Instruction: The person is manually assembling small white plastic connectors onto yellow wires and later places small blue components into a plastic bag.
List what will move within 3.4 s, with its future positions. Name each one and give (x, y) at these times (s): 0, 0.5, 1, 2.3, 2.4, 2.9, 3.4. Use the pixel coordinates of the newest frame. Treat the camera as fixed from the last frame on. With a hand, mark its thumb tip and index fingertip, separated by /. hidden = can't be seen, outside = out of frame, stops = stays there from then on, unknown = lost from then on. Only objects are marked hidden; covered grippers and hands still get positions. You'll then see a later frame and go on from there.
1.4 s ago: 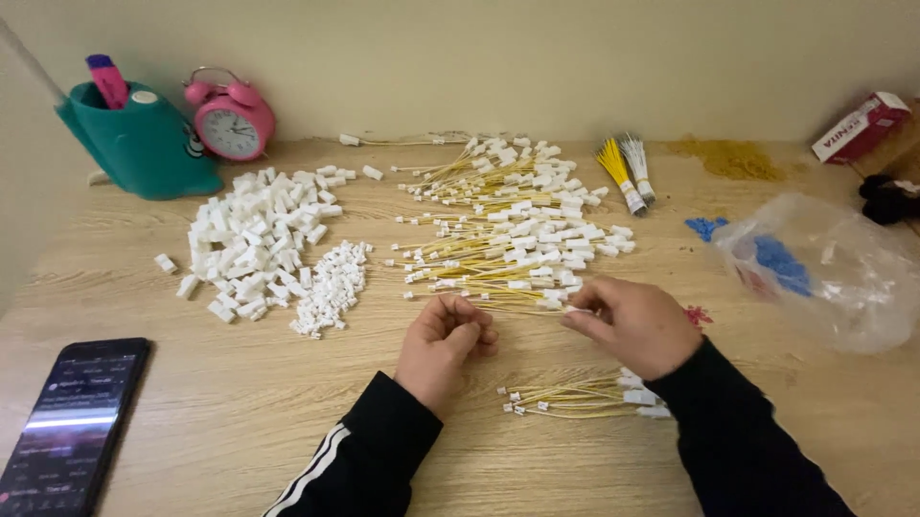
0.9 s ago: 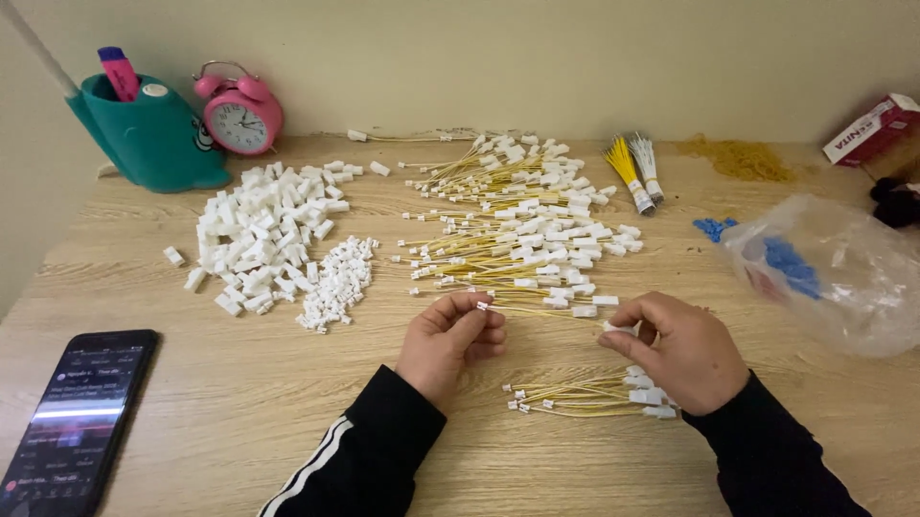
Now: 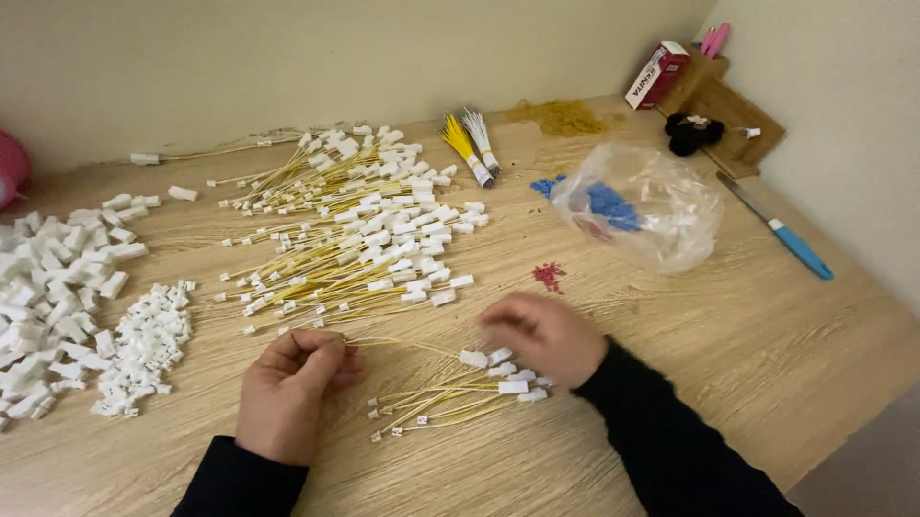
yellow wire with white connectors: (410, 343) (401, 331) (407, 331) (361, 328) (362, 328) (356, 327) (354, 331)
tiny red plastic piece: hidden (548, 301) (549, 298) (367, 330) (366, 328) (362, 329) (352, 335)
left hand: (339, 345)/(335, 349) (329, 338)/(333, 327) (335, 340)/(339, 330) (347, 336)/(349, 328) (347, 336)/(349, 329) (347, 334)/(345, 318) (350, 335)/(341, 316)
right hand: (490, 331)/(484, 326) (567, 306)/(559, 302) (547, 305)/(561, 314) (370, 333)/(364, 333) (371, 331)/(366, 331) (371, 333)/(361, 325) (367, 333)/(347, 321)

